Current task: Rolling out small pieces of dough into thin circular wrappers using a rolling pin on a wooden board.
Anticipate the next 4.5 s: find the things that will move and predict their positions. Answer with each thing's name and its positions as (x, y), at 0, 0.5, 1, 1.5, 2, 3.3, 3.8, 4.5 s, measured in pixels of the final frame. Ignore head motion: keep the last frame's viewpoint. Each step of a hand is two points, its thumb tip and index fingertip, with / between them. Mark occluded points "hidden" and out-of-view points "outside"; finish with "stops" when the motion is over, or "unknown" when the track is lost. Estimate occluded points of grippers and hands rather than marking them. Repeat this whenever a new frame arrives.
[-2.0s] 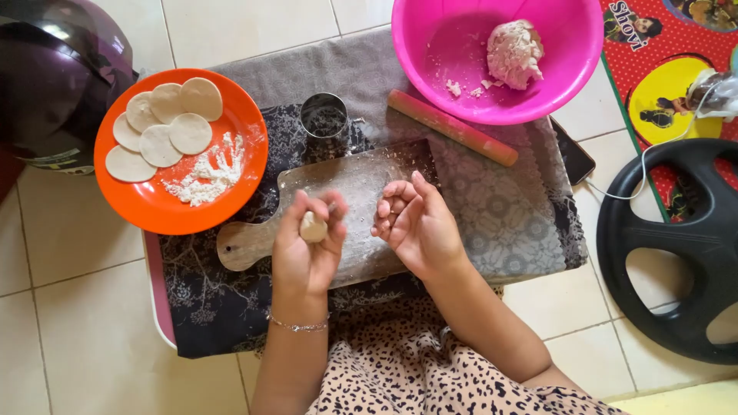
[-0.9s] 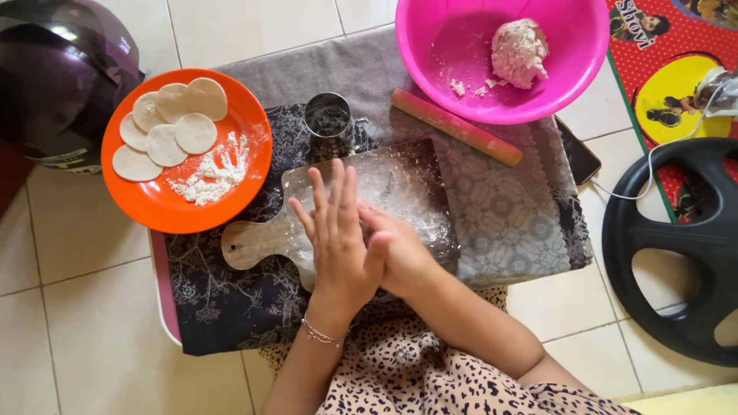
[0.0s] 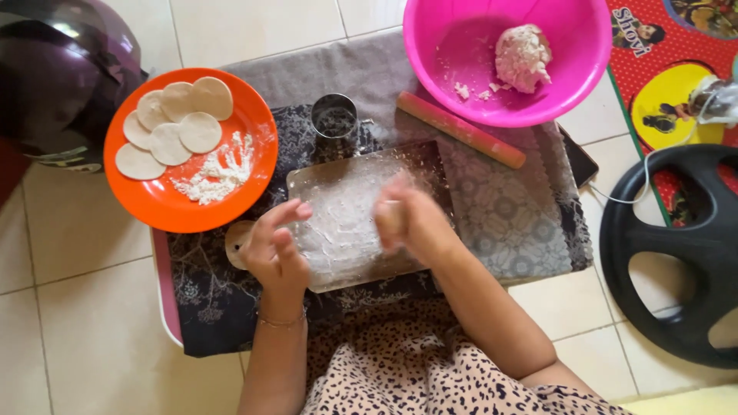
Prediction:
small piece of dough: (390, 218) (373, 202) (381, 194) (390, 186) hidden (397, 184) (398, 187) (398, 190)
left hand: (281, 233)/(301, 199) (252, 242)/(287, 209) (246, 238)/(281, 210) (247, 234)/(279, 211) (253, 233)/(285, 211) (252, 229)/(280, 200) (255, 227)/(286, 201) (259, 221)/(282, 197)
right hand: (392, 185)/(384, 213) (350, 206)/(333, 194) (348, 185)/(376, 208) (377, 198)/(366, 180) (385, 167)/(399, 222) (381, 189)/(380, 190) (404, 152)/(410, 212) (387, 177)/(372, 179)

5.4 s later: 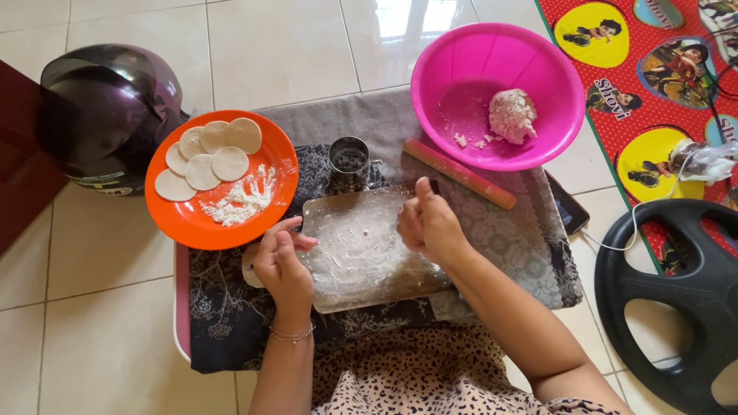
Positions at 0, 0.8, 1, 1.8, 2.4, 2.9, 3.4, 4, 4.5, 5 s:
small piece of dough: hidden (411, 212) (417, 207) hidden hidden (388, 227) (402, 220) (419, 211) hidden hidden
left hand: (281, 232)/(300, 218) (281, 231)/(302, 219) (279, 231)/(300, 217) (279, 230)/(302, 217) (279, 230)/(302, 218) (279, 229)/(301, 217) (279, 229)/(302, 216) (278, 229)/(301, 218) (282, 229)/(303, 216) (363, 242)/(369, 222)
right hand: (430, 176)/(423, 231) (418, 174)/(393, 204) (411, 179)/(403, 196) (428, 170)/(427, 224) (430, 170)/(415, 220) (380, 219)/(367, 213) (418, 176)/(422, 228) (412, 184)/(405, 212) (423, 174)/(420, 230) (423, 201)/(361, 209)

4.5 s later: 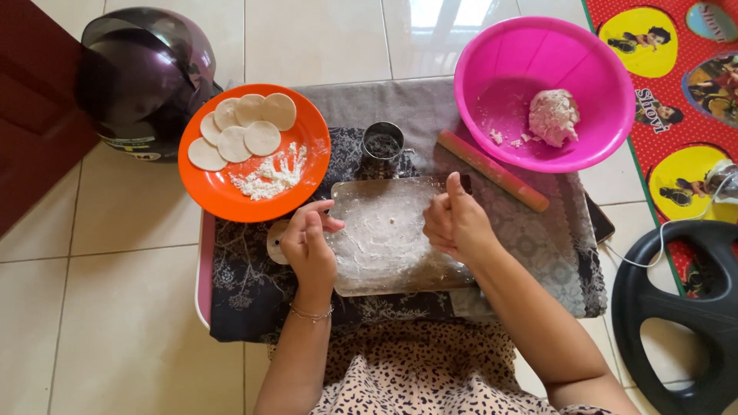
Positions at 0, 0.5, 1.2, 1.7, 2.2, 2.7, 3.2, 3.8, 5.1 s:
small piece of dough: hidden hidden (360, 215) (351, 225) (341, 235) (353, 232) (364, 229) (378, 237) (428, 246)
left hand: (314, 212)/(335, 201) (393, 234)/(402, 215) (351, 211)/(349, 197) (290, 209)/(320, 252) (325, 205)/(341, 215) (298, 209)/(317, 256) (357, 217)/(363, 209) (379, 228)/(386, 219) (405, 267)/(375, 188)
right hand: (461, 172)/(451, 228) (461, 200)/(394, 201) (470, 220)/(415, 221) (463, 222)/(412, 232) (465, 219)/(415, 229) (465, 220)/(416, 231) (462, 221)/(415, 231) (457, 221)/(417, 232) (435, 217)/(422, 241)

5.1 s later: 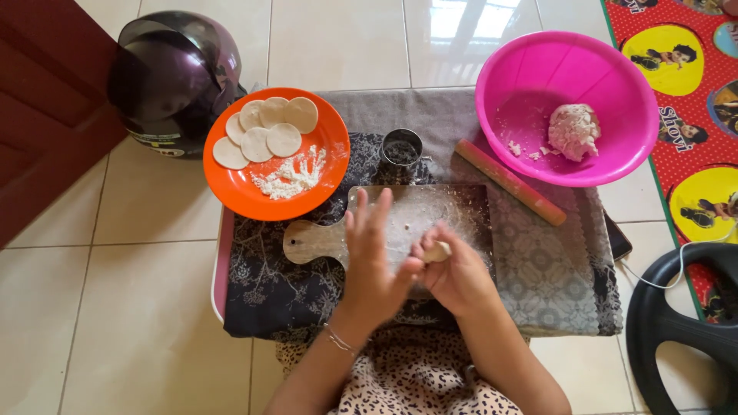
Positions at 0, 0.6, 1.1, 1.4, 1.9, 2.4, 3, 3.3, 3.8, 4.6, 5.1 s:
small piece of dough: (437, 251) (421, 247) (437, 262) (433, 254) (427, 239) (453, 237) (478, 235) (469, 233) hidden hidden (380, 235)
left hand: (415, 269)/(387, 191) (370, 245)/(377, 214) (371, 244)/(379, 218) (358, 241)/(369, 217) (341, 239)/(356, 222) (341, 240)/(358, 224) (405, 244)/(385, 201) (408, 247)/(401, 220) (408, 250)/(413, 231) (337, 211)/(353, 223) (368, 232)/(374, 214)
right hand: (445, 222)/(431, 246) (435, 232)/(418, 234) (441, 236)/(423, 242) (468, 214)/(457, 254) (442, 247)/(417, 216) (454, 216)/(436, 224) (502, 197)/(476, 233) (488, 199)/(460, 222) (483, 202)/(466, 253) (479, 230)/(441, 215) (476, 232)/(441, 219)

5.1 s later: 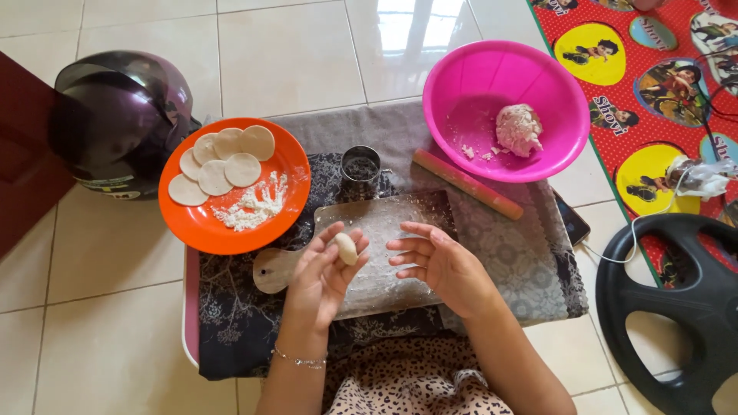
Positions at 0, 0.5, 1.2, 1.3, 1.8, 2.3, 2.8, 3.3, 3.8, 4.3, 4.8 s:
small piece of dough: (346, 248) (333, 275) (334, 260) (335, 263) (334, 269) (332, 276) (331, 274) stops
left hand: (333, 247)/(338, 228) (300, 235)/(337, 265) (324, 244)/(340, 240) (330, 242)/(340, 231) (299, 232)/(315, 273) (326, 241)/(339, 246) (296, 238)/(326, 276) (349, 247)/(362, 244) (355, 249)/(354, 253) (301, 244)/(311, 273) (314, 242)/(327, 256)
right hand: (437, 232)/(403, 225) (469, 213)/(463, 203) (474, 213)/(461, 206) (474, 212)/(460, 206) (476, 213)/(456, 210) (471, 213)/(462, 203) (475, 212)/(459, 203) (470, 212)/(456, 205) stops

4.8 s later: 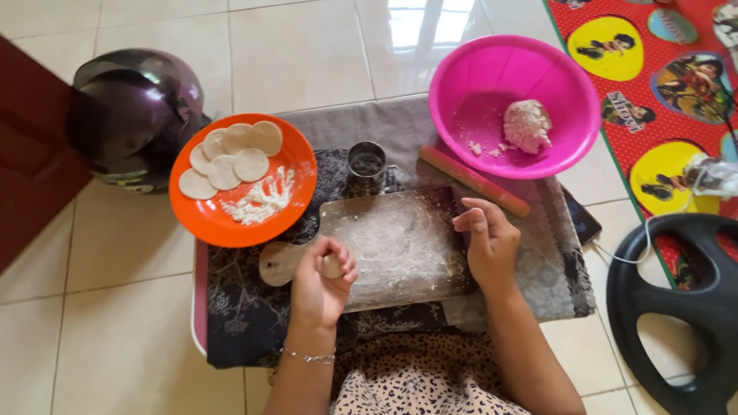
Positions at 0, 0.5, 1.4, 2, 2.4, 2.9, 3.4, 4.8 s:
small piece of dough: (332, 266) (328, 267) (384, 245) (425, 228) (410, 235) (401, 248) (391, 237) (389, 251)
left hand: (320, 236)/(333, 249) (316, 232)/(335, 250) (313, 262)/(337, 211) (322, 242)/(330, 226) (385, 241)/(374, 219) (389, 243)/(392, 237) (389, 244)/(385, 228) (384, 242)/(386, 236)
right hand: (478, 207)/(461, 202) (467, 218)/(455, 207) (377, 268)/(365, 236) (447, 196)/(436, 235) (419, 230)/(407, 222) (396, 237)/(394, 212) (395, 246)/(393, 243) (393, 253)/(396, 248)

